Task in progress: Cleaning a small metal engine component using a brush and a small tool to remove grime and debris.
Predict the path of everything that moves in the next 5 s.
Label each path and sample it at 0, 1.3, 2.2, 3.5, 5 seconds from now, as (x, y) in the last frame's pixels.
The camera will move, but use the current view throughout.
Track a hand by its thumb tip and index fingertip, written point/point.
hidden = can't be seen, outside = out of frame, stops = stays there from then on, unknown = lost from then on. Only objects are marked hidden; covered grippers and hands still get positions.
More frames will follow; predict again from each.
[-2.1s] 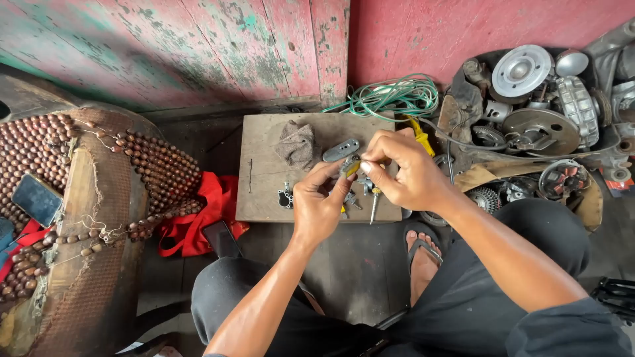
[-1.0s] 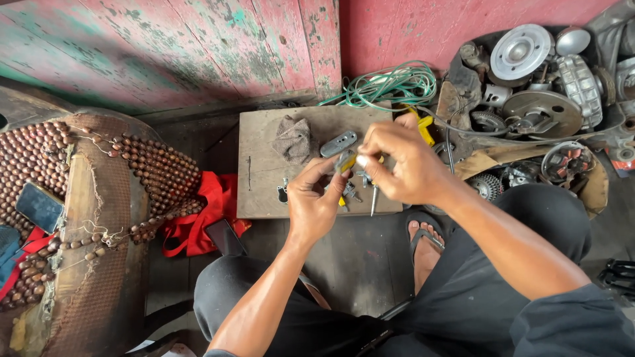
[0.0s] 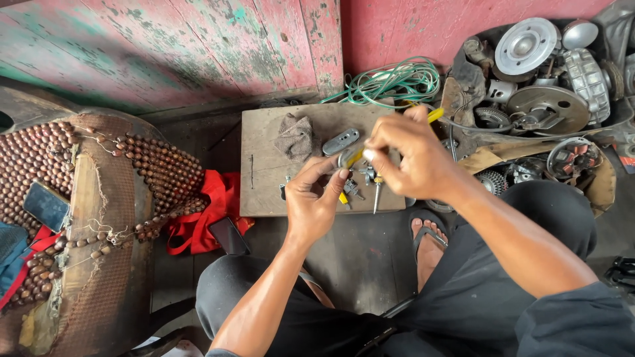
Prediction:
left hand: (344, 171)/(341, 156) (346, 173)/(343, 160) (352, 173)/(343, 167) (353, 173)/(343, 169) (347, 169)/(342, 157)
right hand: (366, 150)/(373, 156) (372, 147)/(376, 151) (360, 162)/(369, 168) (363, 156)/(371, 161) (363, 155)/(369, 165)

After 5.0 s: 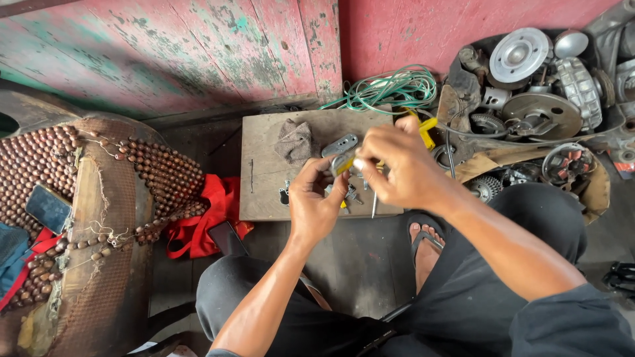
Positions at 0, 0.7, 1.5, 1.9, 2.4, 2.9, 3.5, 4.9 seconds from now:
yellow toothbrush: (385, 147) (386, 151) (388, 145) (391, 148) (417, 124) (401, 140) (396, 141) (390, 149)
right hand: (360, 157)/(366, 167) (360, 160)/(369, 168) (363, 160)/(368, 168) (362, 164)/(371, 172) (385, 136)/(393, 143) (376, 150)/(381, 153) (369, 154)/(375, 157) (361, 163)/(369, 169)

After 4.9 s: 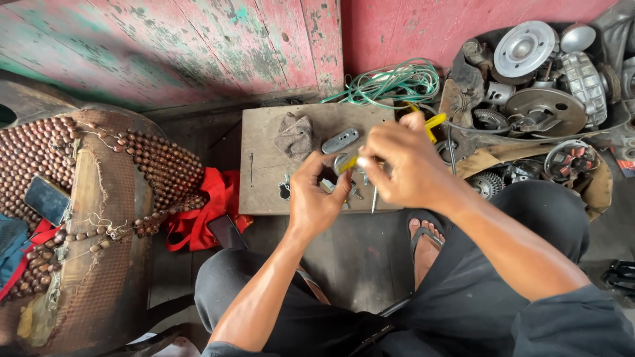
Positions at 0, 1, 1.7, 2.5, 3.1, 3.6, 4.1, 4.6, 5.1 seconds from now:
yellow toothbrush: (391, 143) (400, 136) (394, 140) (396, 140) (400, 136) (402, 135) (414, 128) (399, 137) (399, 139)
left hand: (350, 170)/(345, 165) (351, 171)/(348, 166) (351, 171)/(348, 166) (356, 173)/(352, 166) (352, 170)/(349, 165) (352, 171)/(349, 165) (353, 171)/(351, 163) (348, 167)/(349, 158) (344, 166)/(345, 151)
right hand: (361, 156)/(370, 163) (371, 150)/(380, 159) (365, 157)/(374, 164) (366, 155)/(377, 165) (369, 151)/(382, 160) (372, 148)/(385, 158) (377, 144)/(389, 151) (377, 144)/(381, 145) (371, 148)/(377, 150)

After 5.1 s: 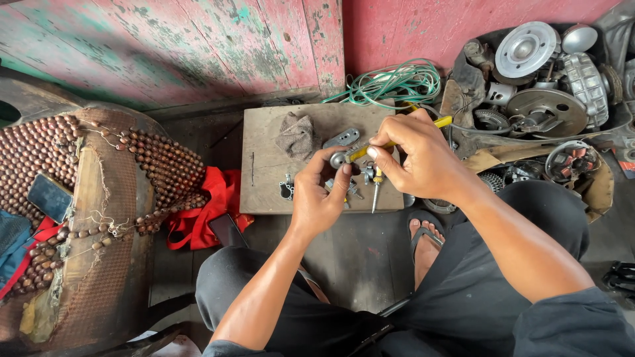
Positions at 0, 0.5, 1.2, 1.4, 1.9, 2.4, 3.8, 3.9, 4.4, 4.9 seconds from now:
yellow toothbrush: (399, 139) (397, 138) (393, 139) (389, 142) (387, 143) (388, 144) (401, 135) (393, 142) (390, 146) (395, 141)
left hand: (344, 166)/(346, 151) (350, 166)/(339, 150) (346, 163)/(341, 161) (349, 164)/(344, 162) (351, 166)/(345, 159) (353, 170)/(348, 162) stops
right hand: (371, 148)/(377, 150) (370, 147)/(374, 148) (367, 147)/(370, 152) (364, 151)/(370, 157) (361, 152)/(363, 158) (361, 154)/(367, 160) (372, 146)/(378, 148) (365, 154)/(371, 161) (365, 155)/(371, 164) (367, 154)/(374, 158)

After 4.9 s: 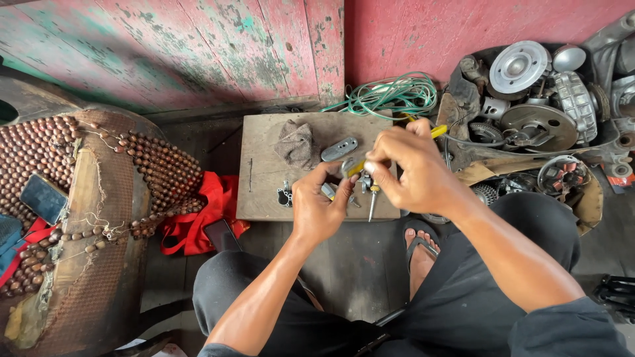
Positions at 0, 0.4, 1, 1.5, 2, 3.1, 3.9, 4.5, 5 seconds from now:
yellow toothbrush: (395, 151) (399, 146) (401, 144) (397, 148) (392, 153) (390, 154) (375, 175) stops
left hand: (353, 176)/(348, 173) (353, 177)/(350, 172) (352, 176)/(348, 172) (354, 177)/(350, 172) (353, 178)/(350, 172) (346, 174)/(343, 159) (343, 171)/(341, 152) (349, 174)/(347, 158) (345, 172)/(343, 155)
right hand: (367, 162)/(375, 167) (372, 156)/(380, 161) (374, 154)/(381, 159) (373, 158)/(376, 164) (367, 163)/(370, 170) (382, 149)/(383, 146) (365, 170)/(370, 172) stops

